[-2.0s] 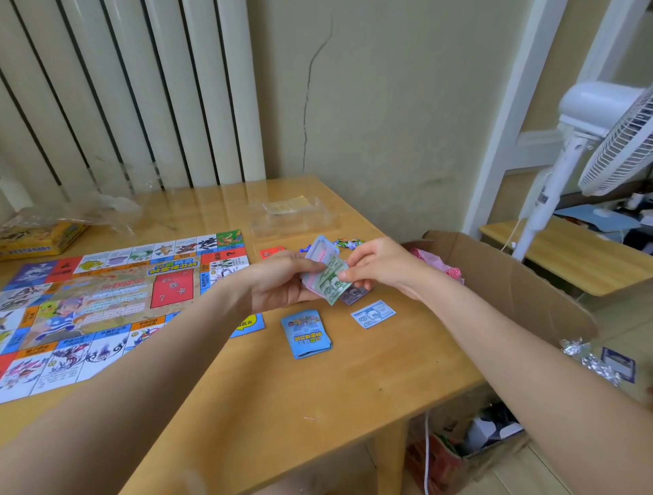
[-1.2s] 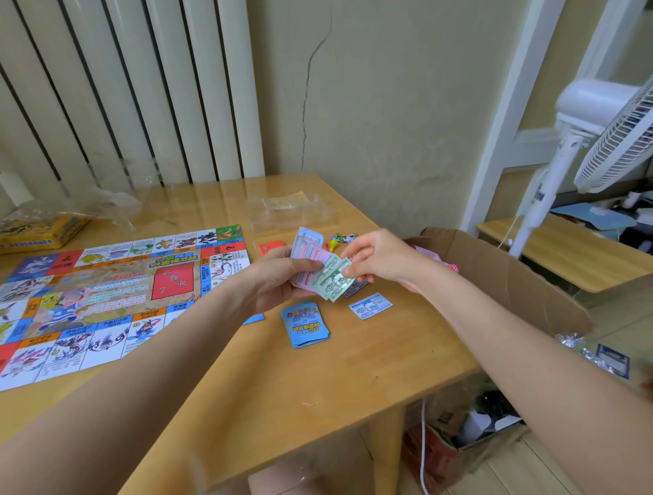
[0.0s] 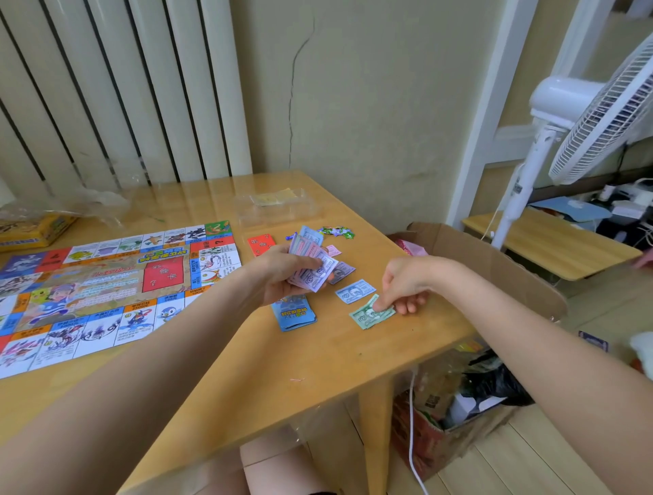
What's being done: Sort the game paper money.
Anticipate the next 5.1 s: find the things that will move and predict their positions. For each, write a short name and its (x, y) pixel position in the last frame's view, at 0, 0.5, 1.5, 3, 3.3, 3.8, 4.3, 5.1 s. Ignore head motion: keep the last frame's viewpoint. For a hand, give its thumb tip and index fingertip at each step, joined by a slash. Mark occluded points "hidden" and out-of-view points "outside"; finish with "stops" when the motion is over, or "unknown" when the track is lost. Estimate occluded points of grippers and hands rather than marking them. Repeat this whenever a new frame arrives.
stack of mixed play money: (309, 259) (313, 260) (292, 250) (301, 240) (308, 232) (309, 243) (315, 233) (299, 234)
blue play banknote: hidden hidden hidden (308, 258) (313, 253) (352, 292) stops
left hand: (321, 268)/(321, 257) (328, 260)/(332, 263) (307, 246)/(308, 247) (320, 248)/(320, 249) (322, 239)/(325, 244) (321, 247)/(322, 255) (321, 229)/(329, 243) (308, 243)/(310, 241)
right hand: (374, 311)/(389, 304) (331, 268)/(333, 256) (319, 247)/(320, 239) (299, 245)/(298, 232) (321, 247)/(315, 237) (360, 292)/(357, 277) (329, 241)/(334, 241) (313, 225)/(319, 235)

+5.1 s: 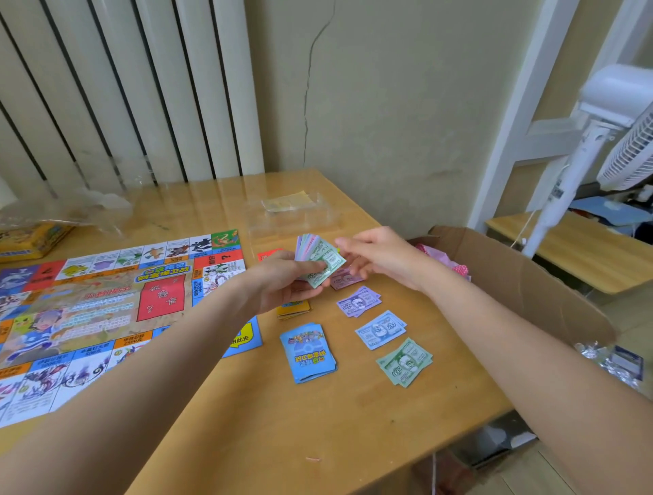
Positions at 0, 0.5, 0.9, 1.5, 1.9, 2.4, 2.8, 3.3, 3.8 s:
stack of mixed play money: (317, 257) (316, 261) (336, 275) (342, 296) (338, 289) (330, 278) (322, 270) (307, 263) (322, 269)
green play banknotes: (325, 262) (333, 272) (349, 311) (410, 366) stops
purple play banknotes: hidden hidden hidden (346, 305) (344, 299) (347, 299) (342, 296) (360, 287) (364, 307)
left hand: (328, 268)/(329, 266) (332, 272)/(334, 272) (351, 294)/(356, 293) (356, 307)/(360, 308) (350, 289)/(360, 302) (343, 294)/(350, 287) (337, 289)/(338, 274) (320, 273)/(317, 262) (336, 281)/(332, 268)
right hand: (333, 246)/(340, 258) (338, 271)/(347, 264) (352, 303)/(369, 306) (383, 322)/(422, 328) (357, 296)/(370, 302) (357, 299)/(350, 281) (352, 294)/(353, 276) (368, 285)/(376, 286) (340, 266)/(360, 277)

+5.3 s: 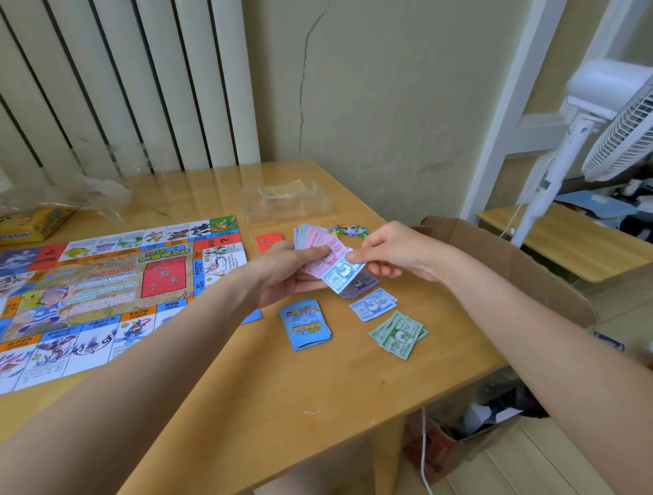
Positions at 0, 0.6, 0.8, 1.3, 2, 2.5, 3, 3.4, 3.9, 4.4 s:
stack of mixed play money: (316, 248) (323, 264) (325, 257) (307, 246) (309, 248) (307, 239) (282, 228) (293, 238) (304, 234) (297, 235)
blue play banknote: (342, 272) (375, 306) stops
pink play banknotes: (323, 253) (331, 274) (338, 268) (337, 260) (336, 262) (338, 258) (356, 237) (339, 256) stops
green play banknotes: hidden hidden hidden hidden hidden (313, 238) (286, 230) (296, 241) (307, 236) (314, 237)
left hand: (331, 255)/(335, 256) (338, 274)/(341, 270) (335, 260)/(348, 263) (323, 251)/(331, 246) (330, 257)/(336, 247) (328, 253)/(329, 238) (297, 231)/(296, 224) (308, 243)/(305, 237) (316, 238)/(311, 232) (305, 240)/(317, 233)
right hand: (346, 262)/(365, 267) (348, 258)/(374, 272) (345, 262)/(354, 261) (343, 258)/(349, 251) (339, 256)/(341, 249) (339, 257)/(337, 241) (356, 237)/(361, 234) (339, 251)/(358, 247) (339, 240)/(349, 240) (318, 236)/(322, 234)

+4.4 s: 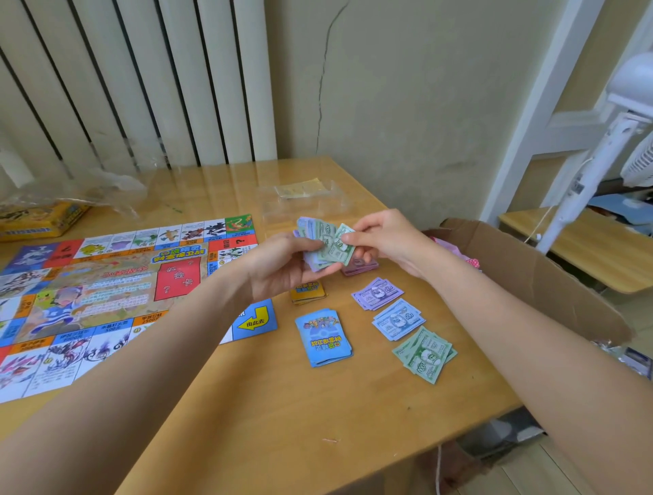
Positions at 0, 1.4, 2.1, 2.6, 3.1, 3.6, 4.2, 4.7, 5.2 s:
stack of mixed play money: (317, 241) (332, 244) (356, 275) (374, 302) (360, 278) (346, 265) (344, 266) (339, 265) (336, 255)
green play banknotes: (336, 245) (353, 263) (403, 322) (428, 355) stops
blue play banknotes: hidden hidden (363, 282) (382, 312) (375, 289) (376, 284) (383, 278) (384, 271) (379, 267)
pink play banknotes: hidden hidden hidden hidden hidden hidden (352, 272) (346, 271) (342, 256)
left hand: (326, 247)/(339, 240) (348, 260)/(350, 247) (370, 280)/(374, 280) (386, 311)/(389, 303) (381, 290)/(381, 282) (366, 274)/(371, 266) (369, 273)/(374, 268) (362, 272)/(362, 265) (361, 270)/(360, 263)
right hand: (339, 242)/(343, 240) (360, 245)/(362, 243) (407, 304)/(403, 300) (424, 337)/(431, 327) (387, 284)/(388, 275) (384, 282)/(386, 254) (388, 278)/(389, 273) (390, 267)/(388, 258) (385, 268)/(372, 246)

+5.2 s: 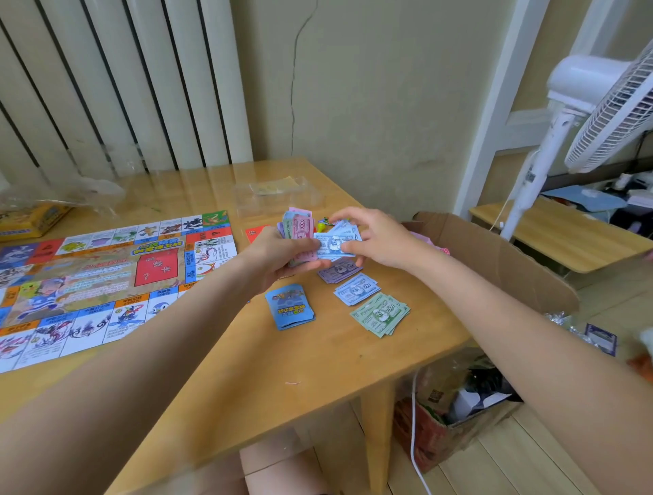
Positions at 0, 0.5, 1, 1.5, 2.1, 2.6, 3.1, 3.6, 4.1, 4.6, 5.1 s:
stack of mixed play money: (297, 234) (305, 269) (303, 257) (293, 235) (280, 214) (269, 211) (275, 226) (284, 222) (283, 220) (288, 218) (292, 220)
blue play banknotes: (336, 242) (346, 282) (356, 288) stops
pink play banknotes: (301, 233) (307, 270) (307, 256) (319, 238) (312, 224) (315, 232) (322, 243) stops
green play banknotes: hidden hidden hidden (294, 238) (283, 217) (287, 212) (293, 230) (300, 228) (308, 227) (310, 237) (320, 242)
left hand: (320, 245)/(319, 240) (321, 285)/(321, 285) (324, 272)/(324, 273) (308, 238)/(322, 234) (295, 220)/(296, 213) (289, 217)/(284, 212) (297, 234)/(291, 229) (299, 224)/(303, 223) (297, 231)/(298, 227) (308, 233)/(309, 225) (314, 232)/(312, 226)
right hand: (343, 244)/(330, 225) (352, 279)/(345, 268) (343, 259)/(348, 257) (324, 236)/(329, 231) (314, 222)/(322, 218) (319, 228)/(325, 224) (321, 243)/(343, 233) (312, 218)/(313, 217) (314, 222)/(316, 210) (314, 238)/(317, 230) (325, 243)/(326, 229)

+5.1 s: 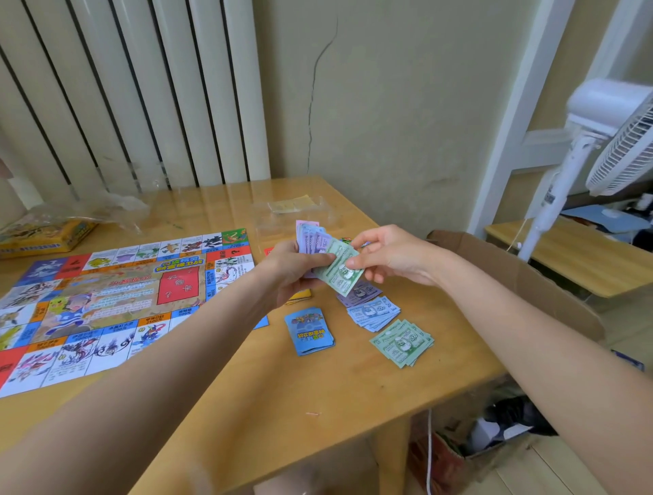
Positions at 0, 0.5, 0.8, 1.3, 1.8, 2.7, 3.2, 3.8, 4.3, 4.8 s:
stack of mixed play money: (313, 244) (345, 281) (352, 309) (355, 313) (347, 283) (321, 266) (312, 251) (316, 250) (322, 276) (324, 267)
green play banknotes: (341, 266) (380, 314) (405, 346) stops
purple play banknotes: (318, 244) (347, 284) (353, 313) (355, 317) (352, 295) (343, 286) (339, 271) (342, 269) (356, 285) (359, 288)
left hand: (335, 256)/(334, 250) (362, 288)/(367, 290) (369, 318)/(370, 319) (367, 322)/(367, 323) (364, 286)/(369, 292) (340, 279)/(343, 273) (332, 257)/(336, 254) (333, 250)/(336, 250) (332, 274)/(331, 275) (334, 264)/(331, 265)
right hand: (346, 268)/(347, 253) (380, 312)/(399, 319) (399, 338)/(423, 345) (399, 339)/(425, 327) (359, 283)/(373, 291) (353, 281)/(356, 279) (345, 266)/(348, 261) (345, 262)/(348, 258) (363, 279)/(375, 274) (364, 283)/(373, 277)

